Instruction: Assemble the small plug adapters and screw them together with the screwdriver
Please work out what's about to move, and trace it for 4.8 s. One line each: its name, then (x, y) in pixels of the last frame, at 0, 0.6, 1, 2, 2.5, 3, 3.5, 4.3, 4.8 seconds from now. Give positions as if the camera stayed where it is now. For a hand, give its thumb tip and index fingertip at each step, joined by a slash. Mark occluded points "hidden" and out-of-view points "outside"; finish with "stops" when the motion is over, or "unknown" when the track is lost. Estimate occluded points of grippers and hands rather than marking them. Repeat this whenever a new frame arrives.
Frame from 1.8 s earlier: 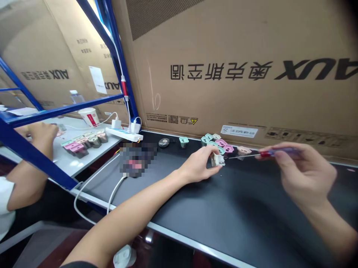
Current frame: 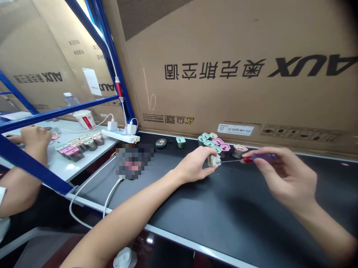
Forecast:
small white plug adapter body: (214, 160) (216, 164) (221, 167) (232, 180) (230, 182) (225, 178) (222, 169) (218, 161) (220, 163)
red and purple screwdriver: (249, 159) (249, 167) (259, 168) (269, 170) (266, 173) (260, 175) (262, 169) stops
left hand: (217, 167)/(217, 158) (217, 172)/(220, 161) (222, 175)/(224, 169) (231, 186)/(232, 184) (228, 189)/(229, 187) (225, 185)/(227, 181) (223, 176)/(224, 167) (217, 168)/(215, 166) (217, 169)/(219, 169)
right hand: (253, 161)/(253, 154) (250, 163)/(255, 167) (255, 170)/(261, 171) (262, 169)/(269, 170) (263, 170)/(265, 171) (254, 176)/(260, 178) (260, 170)/(261, 171) (257, 168)/(263, 171) (259, 170)/(266, 174)

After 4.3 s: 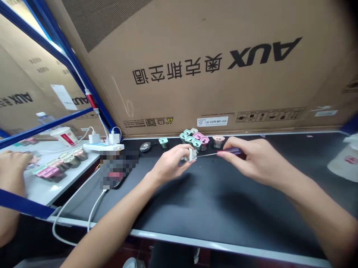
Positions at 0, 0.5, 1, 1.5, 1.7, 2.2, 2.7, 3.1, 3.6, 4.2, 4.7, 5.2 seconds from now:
small white plug adapter body: (191, 155) (193, 157) (191, 152) (191, 152) (187, 148) (179, 144) (176, 144) (177, 145) (180, 147) stops
red and purple screwdriver: (223, 153) (222, 154) (229, 147) (235, 136) (222, 150) (221, 156) (221, 157) (217, 155) (216, 155) (216, 156) (217, 154) (221, 152)
left hand: (192, 161)/(188, 160) (191, 163)/(192, 162) (191, 160)/(186, 152) (188, 160)/(193, 163) (187, 156)/(186, 151) (181, 149)/(181, 142) (178, 148)/(179, 141) (179, 150)/(181, 142) (181, 152)/(182, 143) stops
right hand: (220, 155)/(226, 157) (221, 156)/(228, 159) (229, 144)/(233, 149) (234, 134)/(237, 137) (223, 150)/(223, 149) (220, 158)/(217, 156) (227, 157)/(226, 157) (221, 156)/(222, 155) (219, 156)/(220, 156) (219, 156)/(220, 156) (221, 155)/(221, 155) (225, 154)/(226, 153)

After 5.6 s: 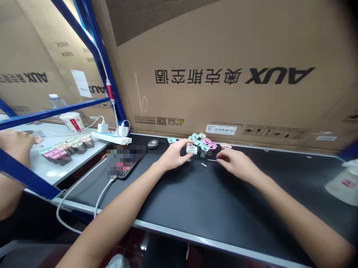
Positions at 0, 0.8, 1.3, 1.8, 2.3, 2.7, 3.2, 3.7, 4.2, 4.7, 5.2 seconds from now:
small white plug adapter body: (192, 150) (192, 150) (192, 151) (200, 156) (208, 161) (208, 162) (211, 163) stops
small metal plug pin: (204, 165) (204, 165) (207, 162) (211, 159) (212, 159) (212, 160) hidden hidden hidden hidden hidden
left hand: (192, 154)/(194, 144) (193, 155)/(196, 145) (193, 156)/(197, 145) (200, 163)/(204, 151) (209, 168)/(210, 156) (208, 169)/(210, 159) (209, 171)/(214, 165) stops
right hand: (219, 159)/(218, 160) (207, 165)/(205, 166) (206, 166)/(202, 166) (213, 156)/(216, 159) (213, 158)/(216, 161) (213, 159)/(219, 163) (213, 162)/(215, 162) (214, 162)/(213, 161) stops

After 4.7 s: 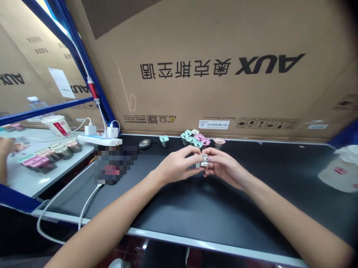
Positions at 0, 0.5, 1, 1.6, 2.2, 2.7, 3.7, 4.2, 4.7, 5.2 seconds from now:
left hand: (201, 169)/(205, 161) (201, 169)/(205, 162) (198, 165)/(199, 158) (199, 167)/(198, 158) (201, 170)/(200, 161) (200, 173)/(203, 165) (200, 173)/(200, 169) (202, 173)/(206, 168) stops
right hand: (205, 157)/(203, 157) (205, 157)/(203, 157) (202, 169)/(200, 169) (204, 162)/(206, 164) (209, 154)/(210, 154) (207, 162)/(206, 164) (207, 167)/(207, 169) (204, 166)/(207, 163) stops

